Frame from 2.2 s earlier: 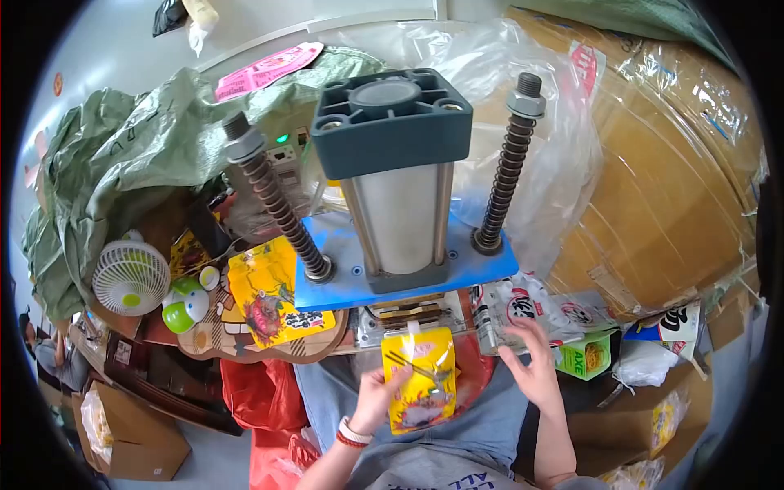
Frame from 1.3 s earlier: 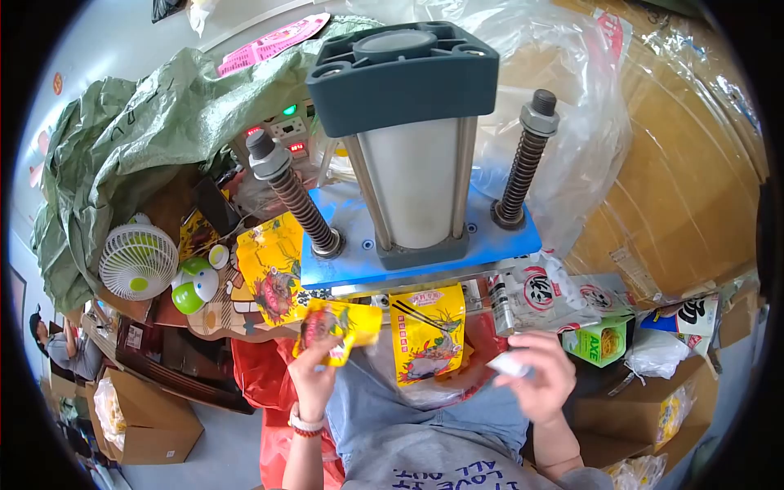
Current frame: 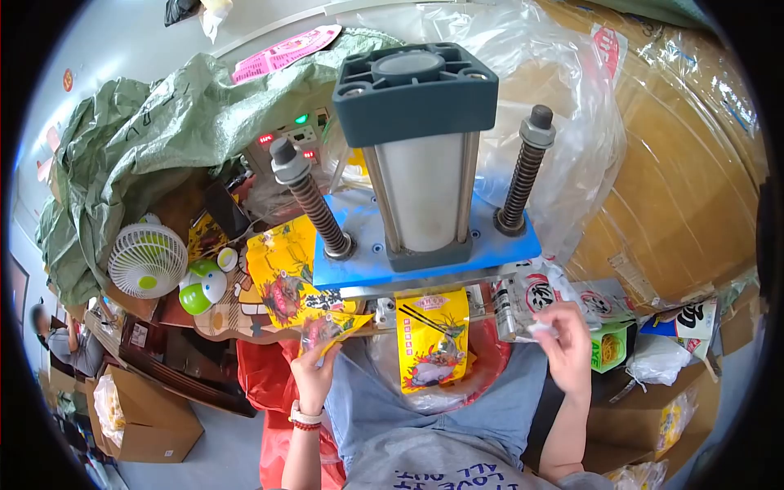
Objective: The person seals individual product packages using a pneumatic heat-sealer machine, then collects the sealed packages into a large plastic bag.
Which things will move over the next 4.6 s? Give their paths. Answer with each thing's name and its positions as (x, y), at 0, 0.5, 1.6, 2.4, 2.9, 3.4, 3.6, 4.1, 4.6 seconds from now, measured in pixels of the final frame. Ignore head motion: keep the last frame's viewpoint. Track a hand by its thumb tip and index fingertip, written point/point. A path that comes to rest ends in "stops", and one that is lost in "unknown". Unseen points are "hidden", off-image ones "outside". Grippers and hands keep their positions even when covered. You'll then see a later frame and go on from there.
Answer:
yellow printed pouch: (331, 333) (421, 403) (432, 337) hidden hidden hidden hidden hidden hidden
yellow printed pouch: (294, 282) (294, 282) (331, 325) (439, 368) (438, 331) (438, 331) (438, 331) hidden hidden
yellow printed pouch: hidden hidden hidden (298, 282) (298, 282) (367, 350) (410, 397) (438, 342) (437, 340)
yellow printed pouch: hidden hidden hidden hidden hidden (299, 284) (299, 284) (299, 284) (333, 329)
white plastic spout: (541, 328) (450, 395) hidden hidden hidden hidden hidden hidden hidden
white plastic spout: hidden hidden hidden (445, 332) (440, 319) (436, 306) (434, 301) hidden hidden
white plastic spout: hidden hidden hidden hidden hidden (446, 370) (444, 430) hidden hidden
left hand: (335, 349)/(332, 342) (422, 402)/(424, 391) (331, 351)/(339, 329) (428, 371)/(427, 376) (369, 307)/(360, 299) (366, 370)/(372, 356) (407, 415)/(412, 400) (427, 322)/(431, 318) (338, 352)/(333, 334)
right hand: (533, 335)/(544, 323) (444, 416)/(459, 391) (525, 306)/(524, 292) (453, 386)/(466, 335) (525, 336)/(529, 325) (439, 388)/(438, 366) (434, 435)/(426, 406) (536, 321)/(542, 310) (520, 360)/(533, 339)

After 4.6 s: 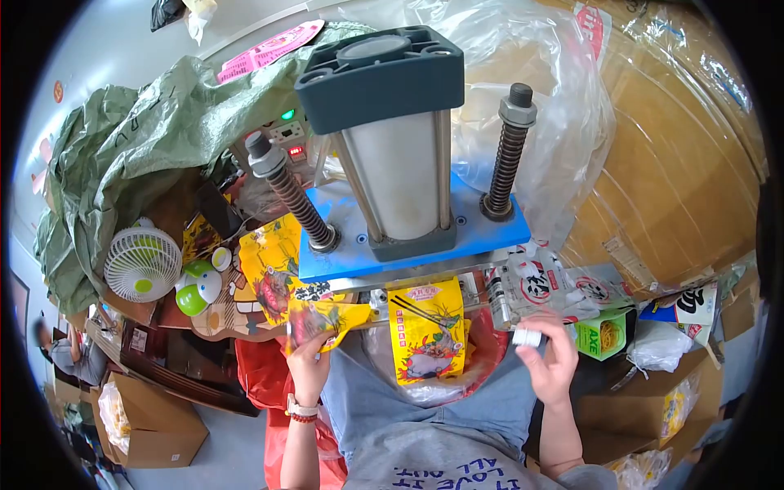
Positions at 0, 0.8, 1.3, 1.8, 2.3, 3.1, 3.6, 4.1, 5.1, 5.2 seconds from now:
yellow printed pouch: (323, 323) (423, 334) (425, 320) (425, 320) hidden hidden hidden hidden hidden hidden
yellow printed pouch: hidden (290, 279) (302, 304) (394, 368) (427, 331) (429, 327) hidden hidden hidden hidden
yellow printed pouch: hidden hidden hidden (289, 279) (289, 279) (354, 346) (426, 349) (427, 332) hidden hidden
yellow printed pouch: hidden hidden hidden hidden hidden (288, 280) (288, 280) (293, 289) (429, 331) (430, 334)
white plastic spout: hidden hidden hidden hidden hidden (443, 363) (421, 291) hidden hidden hidden
left hand: (332, 347)/(326, 329) (412, 314)/(419, 316) (341, 336)/(322, 304) (388, 382)/(397, 369) (417, 317)/(420, 312) (350, 364)/(355, 352) (416, 330)/(420, 337) (335, 314)/(308, 283) (420, 317)/(426, 312) (420, 316)/(425, 311)
right hand: (514, 349)/(527, 328) (536, 291)/(533, 276) (524, 313)/(530, 296) (425, 405)/(435, 383) (514, 272)/(522, 251) (445, 380)/(450, 353) (486, 340)/(504, 293) (523, 330)/(523, 321) (531, 285)/(535, 260) (515, 273)/(513, 253)

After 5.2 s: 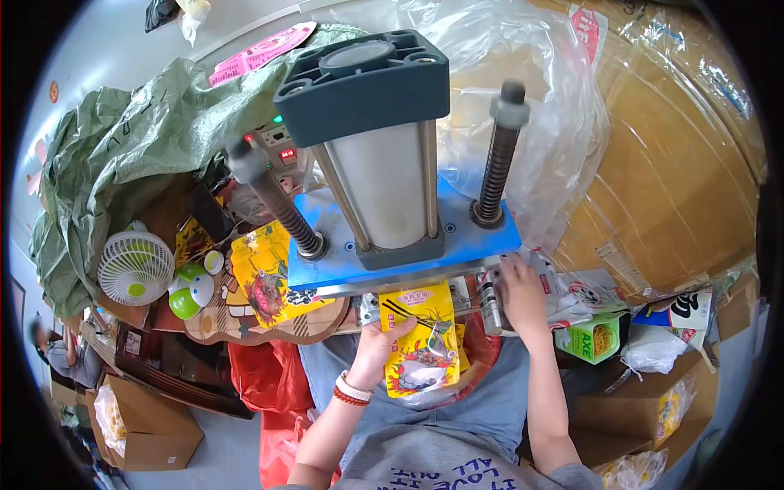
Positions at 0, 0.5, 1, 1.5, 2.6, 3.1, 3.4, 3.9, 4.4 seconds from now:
yellow printed pouch: (278, 282) (316, 320) (396, 393) (417, 338) hidden hidden hidden hidden hidden
yellow printed pouch: hidden hidden (278, 284) (278, 284) (418, 351) (417, 334) (417, 334) hidden hidden
yellow printed pouch: hidden hidden hidden hidden (274, 281) (274, 281) (321, 332) (409, 373) (415, 333)
white plastic spout: hidden (511, 319) (422, 404) hidden hidden hidden hidden hidden hidden
white plastic spout: hidden hidden hidden hidden hidden hidden (502, 339) (427, 365) (420, 338)
left hand: (411, 322)/(416, 316) (333, 345)/(325, 321) (396, 401)/(396, 385) (406, 312)/(411, 314) (404, 327)/(412, 333) (331, 306)/(307, 283) (326, 350)/(322, 342) (411, 384)/(409, 376) (398, 324)/(396, 318)
right hand: (507, 278)/(505, 258) (505, 336)/(514, 306) (427, 414)/(413, 384) (502, 286)/(498, 274) (493, 324)/(501, 295) (504, 291)/(511, 283) (481, 344)/(501, 328) (423, 395)/(430, 339) (514, 326)/(519, 315)

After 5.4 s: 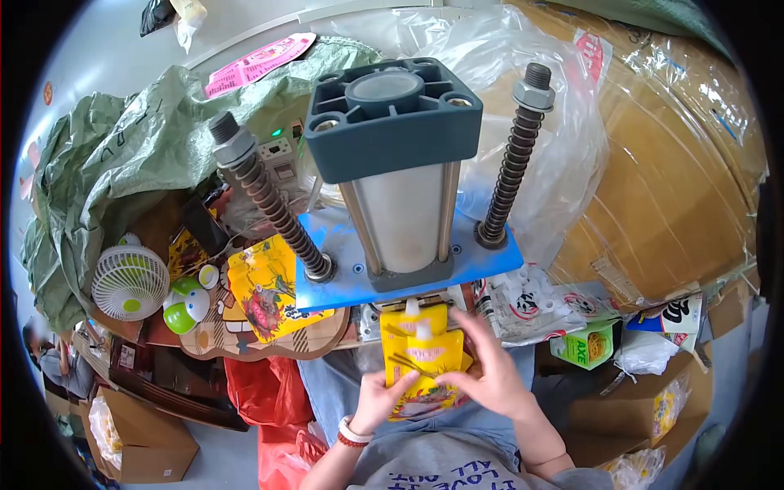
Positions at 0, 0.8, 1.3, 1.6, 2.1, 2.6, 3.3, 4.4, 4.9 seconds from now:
yellow printed pouch: (424, 375) (424, 335) (424, 335) hidden hidden hidden hidden hidden hidden
yellow printed pouch: (277, 298) (277, 298) (391, 387) (424, 366) (423, 332) (423, 332) hidden hidden hidden
yellow printed pouch: hidden hidden (279, 298) (279, 298) (279, 298) (371, 369) (424, 349) (423, 345) hidden
yellow printed pouch: hidden hidden hidden hidden hidden (273, 297) (273, 297) (424, 376) (427, 358)
white plastic spout: hidden (526, 338) (455, 327) (414, 319) hidden hidden hidden hidden hidden
white plastic spout: hidden hidden hidden hidden hidden hidden hidden (437, 363) (426, 337)
left hand: (415, 375)/(416, 376) (336, 333)/(307, 305) (388, 408)/(390, 401) (409, 360)/(412, 366) (337, 316)/(319, 303) (370, 387)/(368, 375) (411, 333)/(414, 327) (413, 395)/(411, 391) (409, 339)/(415, 339)
right hand: (438, 376)/(456, 318) (518, 350)/(527, 327) (433, 427)/(423, 412) (460, 372)/(477, 328) (506, 342)/(507, 329) (433, 402)/(448, 373) (509, 326)/(511, 318) (433, 405)/(442, 346) (498, 305)/(494, 290)

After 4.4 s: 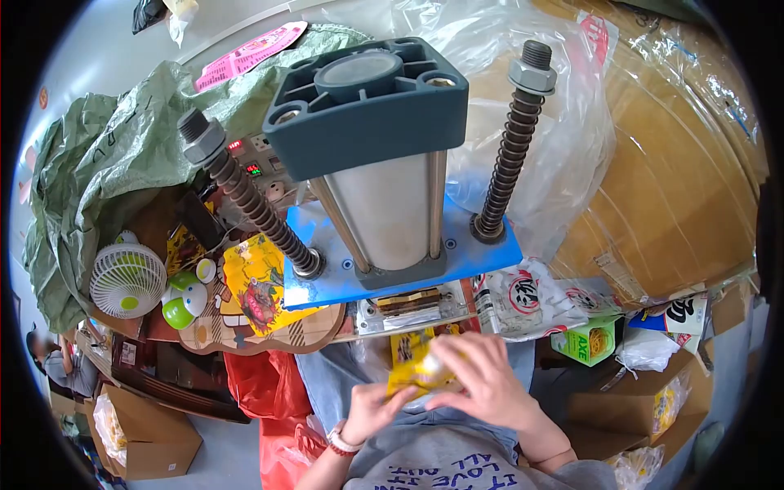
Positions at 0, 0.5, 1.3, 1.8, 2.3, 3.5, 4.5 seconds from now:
yellow printed pouch: (419, 374) (424, 353) (419, 395) (411, 398) (348, 389) hidden hidden
flat pale stick: hidden hidden hidden hidden hidden (461, 345) (430, 361)
white plastic spout: (431, 363) (421, 334) (409, 301) (280, 477) hidden hidden hidden
left hand: (409, 392)/(406, 388) (405, 334)/(411, 334) (408, 387)/(411, 388) (402, 390)/(409, 388) (333, 396)/(339, 395) (300, 292)/(274, 264) unknown
right hand: (427, 405)/(436, 345) (498, 299)/(494, 283) (411, 323)/(409, 310) (278, 449)/(270, 444) (430, 389)/(421, 378) (486, 386)/(491, 374) (456, 385)/(454, 367)

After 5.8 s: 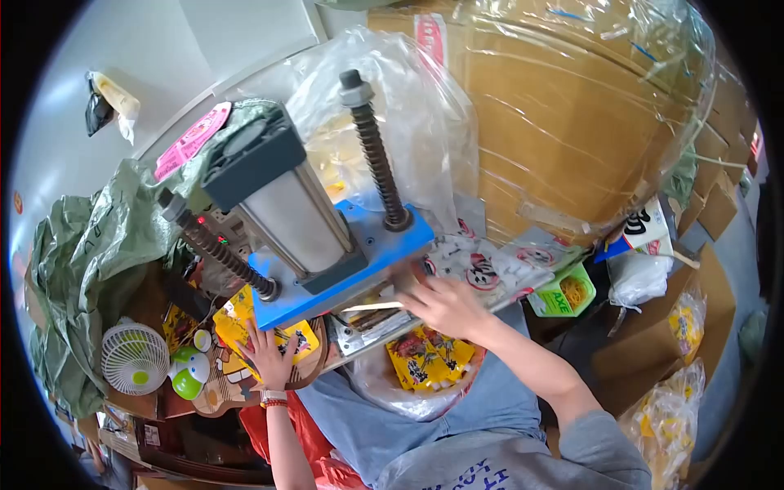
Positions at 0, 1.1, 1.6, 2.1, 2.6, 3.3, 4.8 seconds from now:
white plastic spout: hidden hidden hidden hidden hidden (438, 296) (393, 334)
left hand: (295, 340)/(268, 321) (298, 342)/(271, 322) (296, 340)/(271, 322) (297, 352)/(272, 327) (290, 359)/(281, 346) (289, 356)/(265, 340) (400, 381)/(401, 384)
right hand: (417, 311)/(411, 300) (421, 142)/(405, 137) (398, 142)/(392, 130) (516, 250)/(537, 219) (421, 295)/(408, 288) (444, 310)/(437, 287) (417, 355)/(406, 309)

